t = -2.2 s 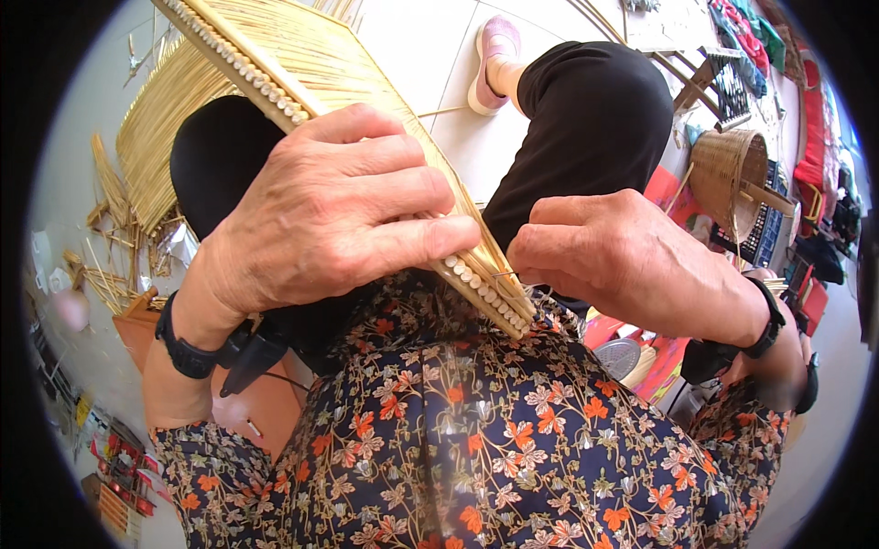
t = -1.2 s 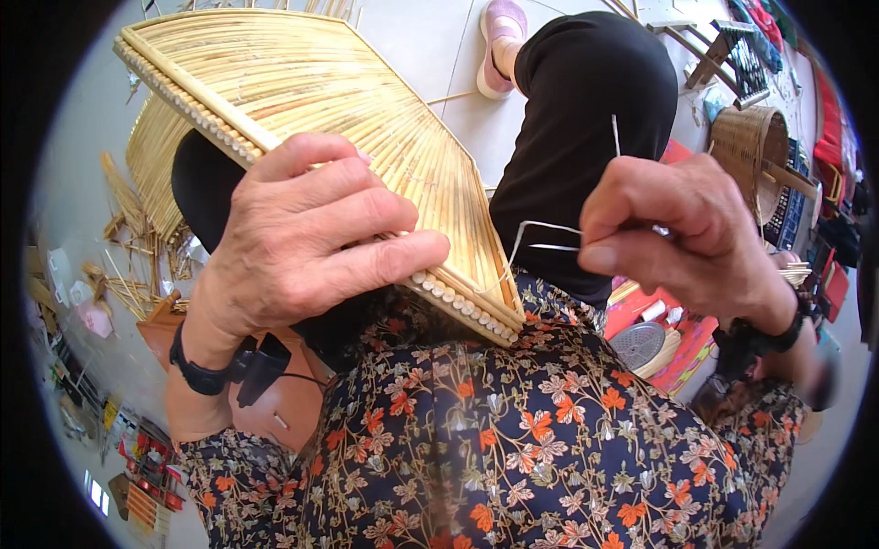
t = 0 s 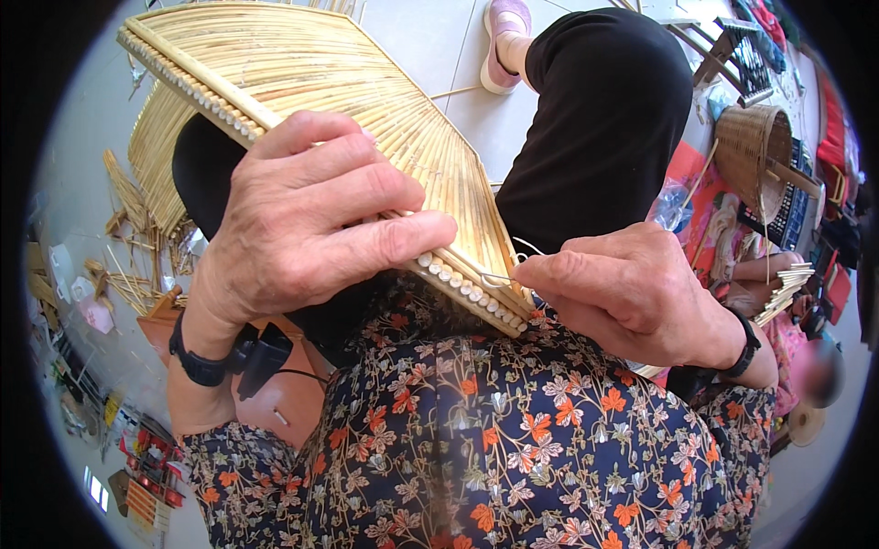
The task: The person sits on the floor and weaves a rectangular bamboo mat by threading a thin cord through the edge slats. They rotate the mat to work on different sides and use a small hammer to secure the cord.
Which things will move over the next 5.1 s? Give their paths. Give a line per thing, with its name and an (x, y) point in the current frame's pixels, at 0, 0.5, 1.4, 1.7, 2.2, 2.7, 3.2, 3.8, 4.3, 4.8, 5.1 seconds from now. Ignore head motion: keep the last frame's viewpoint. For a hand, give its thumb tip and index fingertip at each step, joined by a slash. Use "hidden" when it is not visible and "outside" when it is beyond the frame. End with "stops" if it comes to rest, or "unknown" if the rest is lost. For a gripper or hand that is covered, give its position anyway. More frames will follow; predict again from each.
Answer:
rectangular bamboo slat mat: (350, 110) (335, 103) (441, 142) (444, 140) (445, 133) (450, 130) (511, 141) (464, 142) (367, 102) (370, 84) (369, 82)
needle with white thread: (503, 277) (498, 266) (572, 225) (574, 228) (580, 226) (595, 221) (583, 240) (569, 262) (599, 255) (524, 268) (522, 273)
left hand: (410, 240)/(432, 225) (416, 241)/(439, 224) (477, 205)/(518, 180) (481, 206)/(521, 181) (482, 207)/(522, 185) (521, 194)/(543, 172) (566, 186)/(585, 164) (509, 233)/(536, 225) (448, 248)/(479, 236) (441, 240)/(471, 220) (443, 243)/(470, 220)
right hand: (551, 298)/(516, 279) (541, 273)/(506, 255) (596, 225)/(580, 227) (589, 230)/(574, 230) (593, 232)/(582, 228) (609, 227)/(602, 225) (637, 227)/(629, 227) (595, 285)/(611, 280) (637, 256)/(646, 254) (557, 285)/(533, 267) (564, 311)/(543, 281)

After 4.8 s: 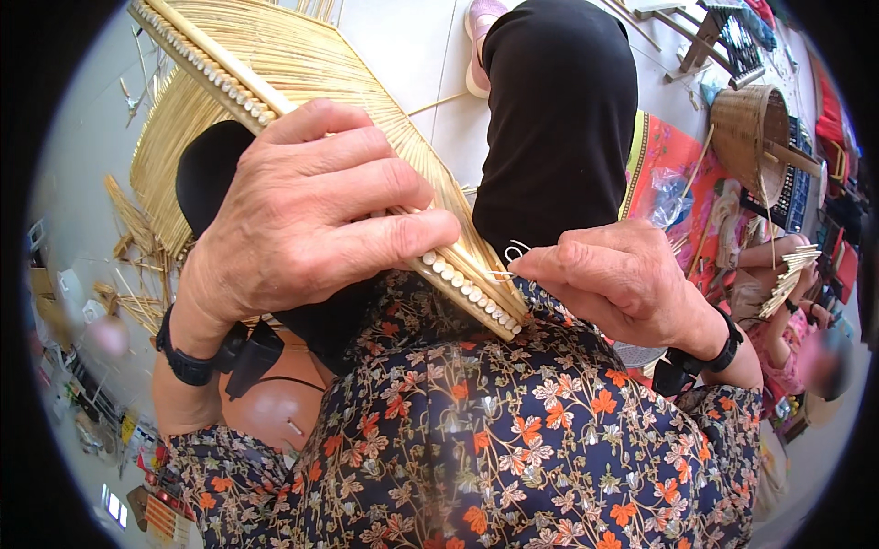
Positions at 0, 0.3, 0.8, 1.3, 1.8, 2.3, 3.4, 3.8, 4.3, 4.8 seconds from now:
rectangular bamboo slat mat: (336, 99) (335, 97) (337, 88) (335, 85) (342, 112) (408, 156) (418, 146) (414, 147) (358, 125) (367, 118)
needle with white thread: (508, 268) (506, 273) (508, 265) (509, 269) (515, 261) (544, 249) (553, 249) (547, 254) (530, 245) (515, 249)
left hand: (419, 245)/(445, 224) (422, 248)/(444, 224) (424, 245)/(447, 219) (427, 242)/(450, 213) (424, 234)/(451, 210) (452, 231)/(476, 205) (467, 237)/(496, 200) (461, 247)/(486, 212) (416, 254)/(440, 206) (427, 252)/(452, 202)
right hand: (544, 283)/(516, 266) (553, 309)/(527, 280) (552, 270)/(522, 255) (557, 292)/(524, 266) (560, 269)/(527, 253) (568, 256)/(544, 248) (564, 250)/(545, 243) (560, 267)/(553, 258) (566, 255)/(553, 244) (547, 260)/(537, 245)

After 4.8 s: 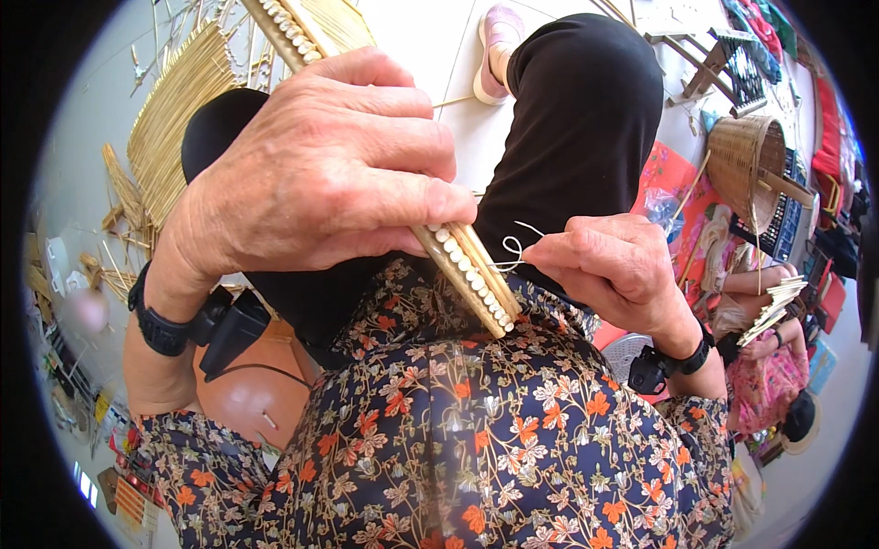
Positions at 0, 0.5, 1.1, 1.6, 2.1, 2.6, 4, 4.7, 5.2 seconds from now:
rectangular bamboo slat mat: (374, 110) (398, 127) (402, 129) (426, 150) (429, 147) (434, 137) (314, 24) outside outside
needle with white thread: (510, 258) (517, 257) (513, 254) (524, 257) (535, 250) (542, 248) (506, 94) (548, 120) (596, 102)
left hand: (422, 254)/(452, 204) (435, 243)/(474, 205) (434, 245)/(475, 206) (447, 245)/(490, 209) (460, 231)/(501, 204) (460, 232)/(507, 194) (390, 136)/(389, 62) (423, 142)/(458, 107) (493, 131)/(543, 89)
right hand: (540, 272)/(533, 256) (539, 270)/(530, 256) (541, 265)/(523, 250) (539, 264)/(533, 255) (549, 256)/(549, 247) (507, 295)/(534, 181) (495, 183)/(526, 117) (588, 204)/(579, 149) (563, 185)/(570, 156)

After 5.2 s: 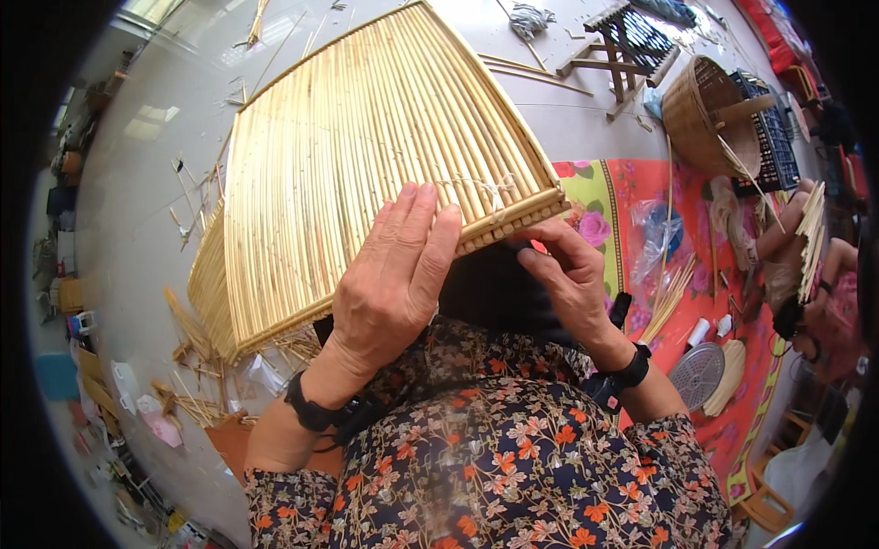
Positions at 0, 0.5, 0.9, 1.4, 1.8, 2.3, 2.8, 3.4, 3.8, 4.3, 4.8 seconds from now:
rectangular bamboo slat mat: (364, 158) (358, 158) (398, 145) (360, 116) (289, 97) (305, 117) (259, 169) (253, 187) (252, 189) (250, 206) (251, 209)
needle with white thread: (497, 189) (496, 191) (454, 176) (378, 229) (296, 198) (326, 186) (312, 234) (309, 244) (327, 230) hidden hidden
yellow-handled pliers: hidden hidden (568, 289) (551, 288) (570, 280) (495, 279) (445, 295) (396, 277) (388, 271) (402, 285) (415, 288)
left hand: (437, 248)/(451, 205) (426, 252)/(447, 208) (407, 236)/(427, 189) (331, 249)/(291, 179) (271, 227)/(220, 166) (291, 224)/(246, 156) (278, 258)/(233, 200) (278, 267)/(233, 211) (270, 274)/(232, 218) (293, 288)/(246, 247) (302, 281)/(257, 248)
right hand: (519, 257)/(515, 232) (483, 246)/(481, 216) (550, 199)/(542, 190) (529, 293)/(553, 291) (562, 279)/(565, 270) (474, 315)/(459, 296) (421, 354)/(409, 323) (385, 343)/(376, 306) (375, 337)/(377, 302) (387, 340)/(394, 307) (396, 345)/(406, 319)

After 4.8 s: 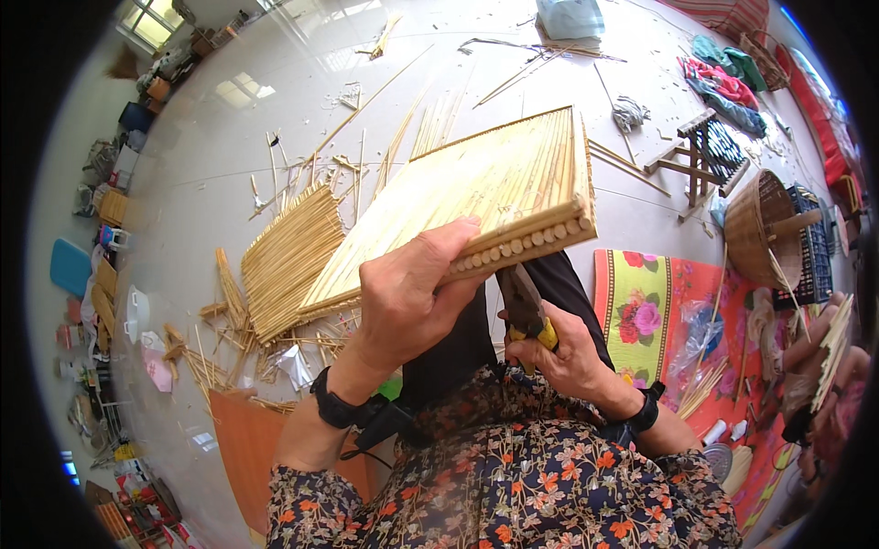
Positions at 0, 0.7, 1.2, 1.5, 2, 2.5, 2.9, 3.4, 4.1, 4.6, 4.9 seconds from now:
rectangular bamboo slat mat: (467, 192) (455, 142) (472, 153) (483, 153) (494, 178) (487, 202) (496, 219) (498, 217) (505, 212) (504, 211) (516, 211)
needle with white thread: hidden (458, 219) (479, 212) (493, 234) (497, 241) (578, 288) (630, 383) (628, 373) (633, 376) (631, 372) (614, 370)
yellow-handled pliers: (527, 313) (631, 282) (616, 345) hidden hidden hidden hidden hidden hidden hidden (666, 321)
left hand: (475, 264)/(467, 220) (424, 204)/(399, 167) (446, 219)/(419, 178) (452, 218)/(425, 175) (473, 230)/(455, 186) (522, 269)/(517, 231) (544, 339)/(551, 312) (552, 340)/(567, 323) (549, 339)/(589, 326) (551, 340)/(588, 328) (572, 387)/(589, 345)
right hand: (502, 353)/(517, 334) (630, 275)/(607, 272) (607, 353)/(616, 345) (598, 238)/(589, 225) (508, 265)/(493, 261) (596, 298)/(581, 308) (635, 343)/(623, 356) (640, 336)/(624, 349) (654, 339)/(643, 346) (651, 333)/(643, 339) (643, 329)/(629, 331)

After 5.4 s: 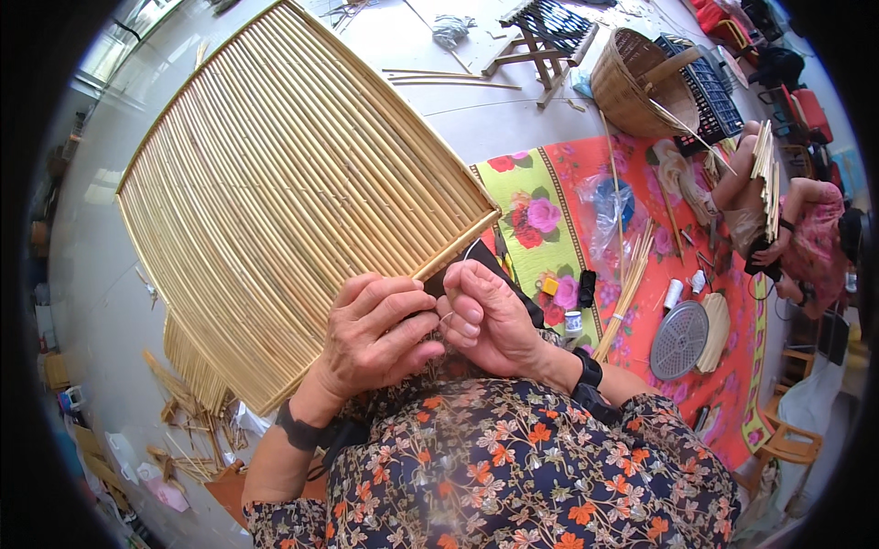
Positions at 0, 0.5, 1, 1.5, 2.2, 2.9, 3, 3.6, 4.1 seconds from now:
rectangular bamboo slat mat: (282, 192) (284, 191) (280, 204) (283, 213) (285, 200) (293, 188) (295, 186) (293, 188) (279, 187)
needle with white thread: (448, 313) (439, 304) (444, 294) (440, 290) (447, 285) (480, 251) (476, 253) (481, 195) (452, 162)
left hand: (442, 345)/(430, 320) (432, 331)/(424, 321) (418, 316)/(409, 314) (424, 316)/(412, 313) (425, 319)/(416, 314) (412, 307)/(422, 253) (404, 308)/(418, 254) (385, 328)/(402, 284) (388, 331)/(390, 257)
right hand: (468, 265)/(450, 278) (467, 267)/(445, 279) (479, 265)/(439, 265) (432, 324)/(432, 321) (471, 310)/(462, 287) (551, 231)/(536, 212) (530, 223)/(513, 202) (472, 251)/(472, 217) (453, 205)/(444, 181)

